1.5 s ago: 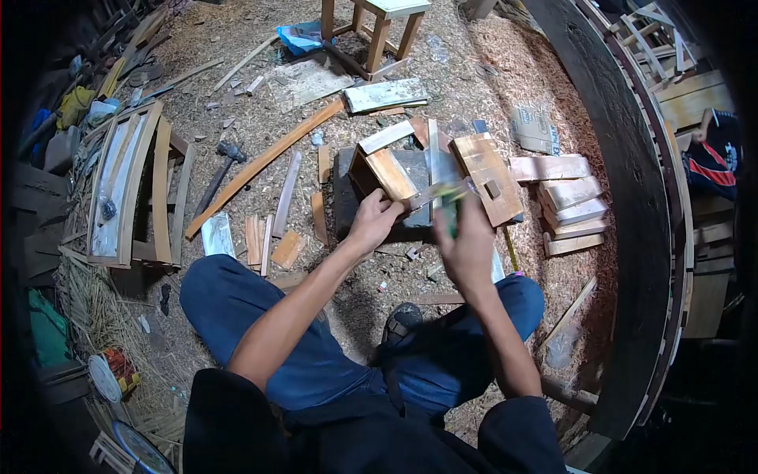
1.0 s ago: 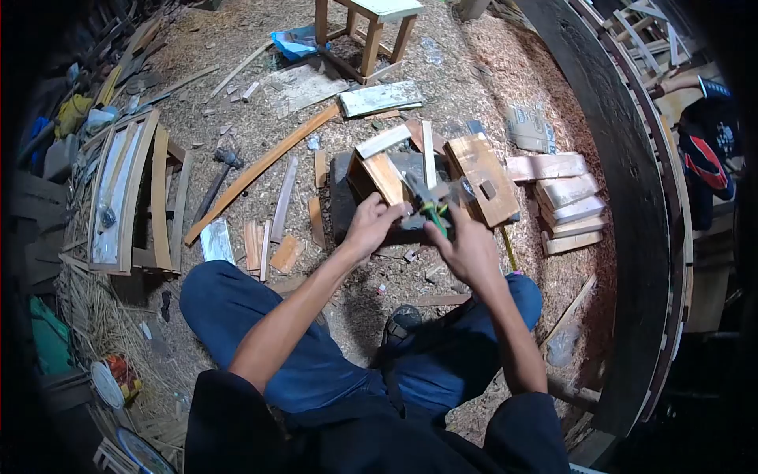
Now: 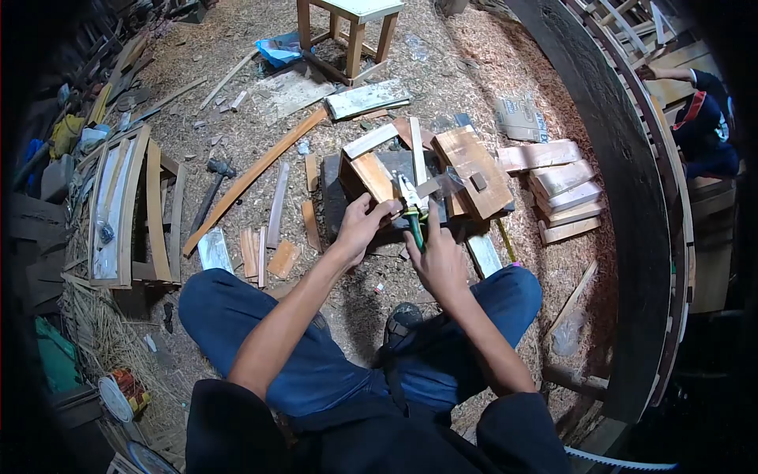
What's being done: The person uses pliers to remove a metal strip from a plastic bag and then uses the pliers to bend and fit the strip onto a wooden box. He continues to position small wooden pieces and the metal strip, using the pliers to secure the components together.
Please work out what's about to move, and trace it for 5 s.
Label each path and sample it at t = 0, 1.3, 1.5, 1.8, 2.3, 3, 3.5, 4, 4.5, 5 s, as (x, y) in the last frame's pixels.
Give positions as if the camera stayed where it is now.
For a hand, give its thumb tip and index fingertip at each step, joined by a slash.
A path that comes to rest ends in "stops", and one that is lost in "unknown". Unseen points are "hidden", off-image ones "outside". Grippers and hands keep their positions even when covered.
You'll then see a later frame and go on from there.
yellow and green handled pliers: (412, 209) (429, 207) (420, 206) (442, 177) (438, 179) (437, 178) (424, 179) (432, 176) (443, 170) (438, 171)
small wooden box: (372, 174) (367, 178) (368, 177) (372, 174) (389, 178) (399, 169) (395, 175) stops
left hand: (390, 202)/(393, 196) (392, 202)/(388, 197) (391, 202)/(388, 196) (379, 199)/(379, 189) (367, 191)/(369, 194) (406, 181)/(398, 180) (337, 174)/(336, 179) (343, 211)/(342, 194) (367, 224)/(360, 207) (365, 225)/(357, 212)
right hand: (404, 233)/(433, 200) (437, 235)/(442, 206) (421, 227)/(434, 200) (429, 205)/(445, 189) (419, 198)/(426, 199) (420, 195)/(429, 191) (406, 201)/(420, 195) (417, 194)/(429, 188) (426, 188)/(442, 178) (424, 189)/(444, 181)

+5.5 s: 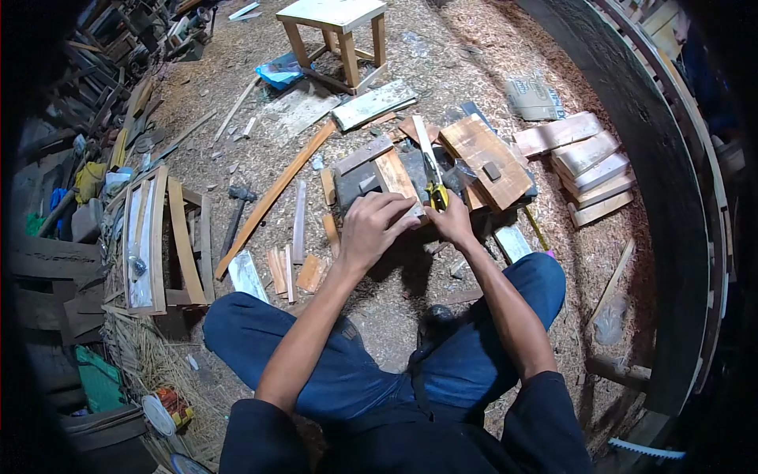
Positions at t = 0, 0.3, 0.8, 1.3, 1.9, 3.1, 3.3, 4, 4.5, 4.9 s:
yellow and green handled pliers: (435, 188) (454, 194) (442, 211) (459, 196) (491, 165) (484, 160) (487, 158) (488, 156) (488, 158) (477, 156)
small wooden box: (388, 179) (404, 177) (403, 176) (409, 174) (418, 172) stops
small clear plastic bag: (451, 180) (451, 180) (451, 180) (451, 180) (464, 187) (459, 170) (461, 166) (468, 180) (461, 190) (461, 190)
left hand: (416, 223)/(410, 201) (412, 218)/(415, 190) (409, 219)/(410, 192) (410, 216)/(412, 187) (471, 170)/(470, 165) (456, 165)/(447, 159) (456, 166)/(449, 159) (475, 168)/(475, 160) (485, 156)/(479, 151) (444, 164)/(437, 158)
right hand: (422, 208)/(436, 195) (447, 211)/(459, 195) (452, 235)/(465, 223) (456, 216)/(466, 207) (484, 185)/(495, 178) (465, 180)/(477, 172) (468, 180)/(478, 172) (473, 176)/(487, 166) (470, 175)/(482, 168) (459, 172)/(466, 169)

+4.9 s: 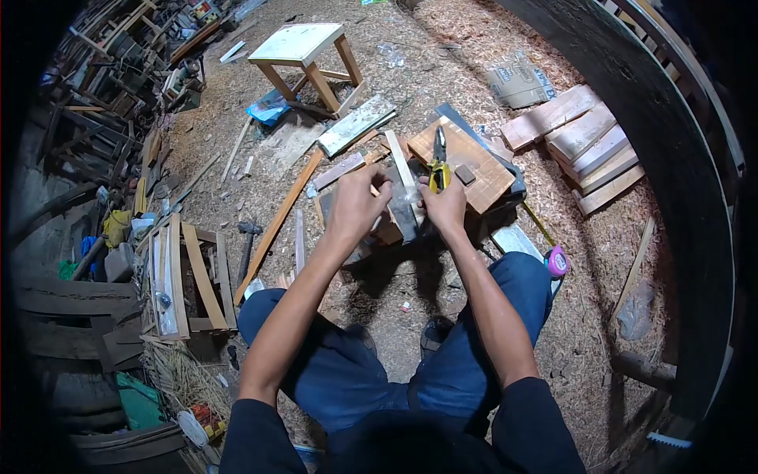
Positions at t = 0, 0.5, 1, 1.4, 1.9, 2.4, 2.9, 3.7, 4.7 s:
yellow and green handled pliers: (439, 164) (408, 171) (400, 173) (382, 202) (379, 203) (382, 196) (384, 192) (385, 190) (375, 237)
small wooden box: (362, 204) (362, 204) (362, 204) (350, 206) (348, 211) (349, 208) (350, 208) (349, 207) (339, 211)
left hand: (389, 184)/(384, 178) (370, 204)/(375, 192) (373, 198)/(373, 198) (345, 214)/(343, 213) (347, 230)/(346, 226) (351, 235)/(353, 232) (357, 232)/(357, 228) (361, 231)/(360, 227) (354, 236)/(350, 230)
right hand: (422, 185)/(431, 179) (391, 201)/(400, 193) (385, 200)/(393, 192) (366, 226)/(374, 221) (363, 235)/(370, 219) (365, 229)/(372, 208) (371, 226)/(380, 206) (373, 223)/(383, 200) (381, 269)/(394, 227)

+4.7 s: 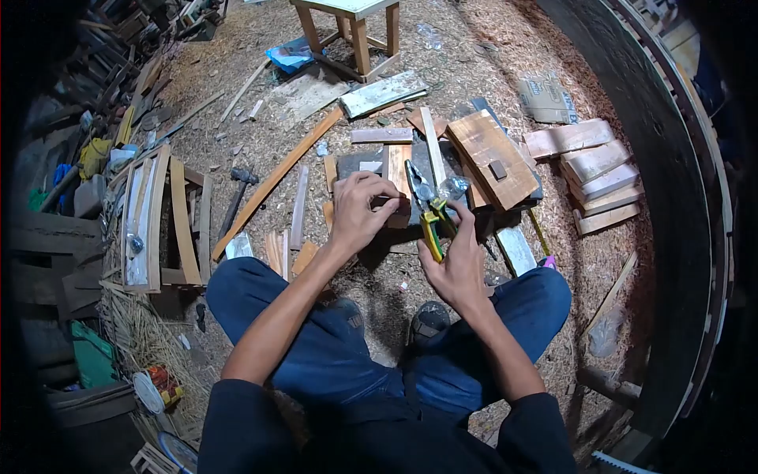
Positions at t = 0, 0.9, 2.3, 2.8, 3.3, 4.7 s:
yellow and green handled pliers: (428, 209) (413, 208) (412, 198) (421, 190) (429, 194) (409, 209)
right hand: (425, 244)/(451, 203) (407, 236)/(422, 201) (416, 234)/(419, 194) (417, 222)/(430, 189) (413, 203)/(437, 187) (412, 245)/(418, 204)

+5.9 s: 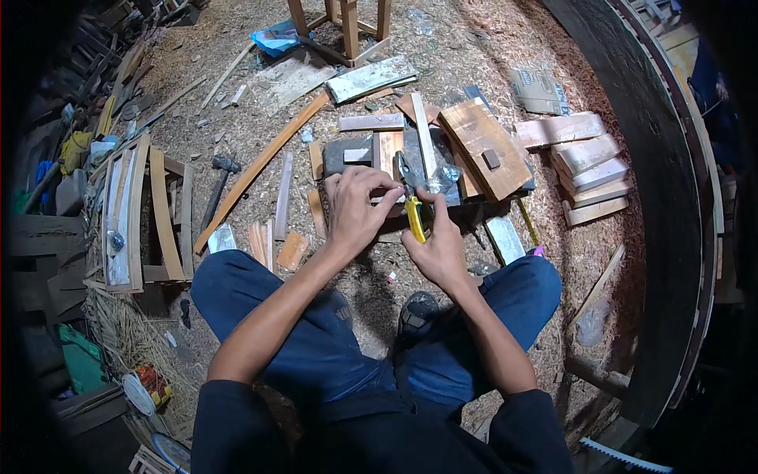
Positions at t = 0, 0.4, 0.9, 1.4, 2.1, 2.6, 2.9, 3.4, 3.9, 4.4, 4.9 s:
left hand: (401, 193)/(394, 189) (404, 205)/(398, 194) (389, 208)/(389, 195) (389, 209)/(388, 196) (387, 210)/(386, 198) (383, 207)/(380, 191) (382, 208)/(381, 191) (384, 207)/(382, 190) (386, 209)/(380, 190) (385, 208)/(380, 192) (386, 207)/(373, 184)

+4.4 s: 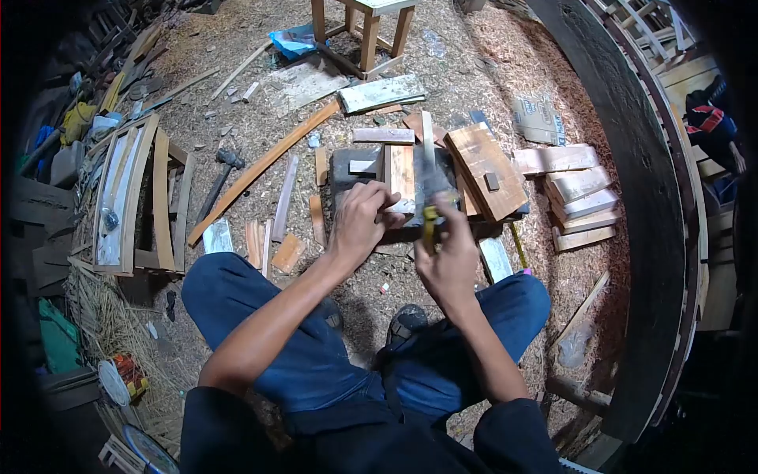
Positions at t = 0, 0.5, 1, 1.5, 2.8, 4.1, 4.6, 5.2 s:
yellow and green handled pliers: (431, 209) (422, 202) (427, 190) (415, 209) (422, 211) (449, 191) (441, 185) (445, 177)
left hand: (395, 217)/(392, 201) (396, 217)/(386, 193) (395, 217)/(386, 196) (395, 216)/(384, 196) (396, 218)/(383, 198) (406, 220)/(413, 197) (402, 220)/(406, 196) (393, 214)/(386, 191)
right hand: (416, 236)/(439, 193) (427, 242)/(435, 193) (421, 235)/(437, 188) (423, 245)/(427, 200) (435, 244)/(433, 202) (436, 215)/(454, 199) (421, 196)/(415, 200) (407, 200)/(421, 185)

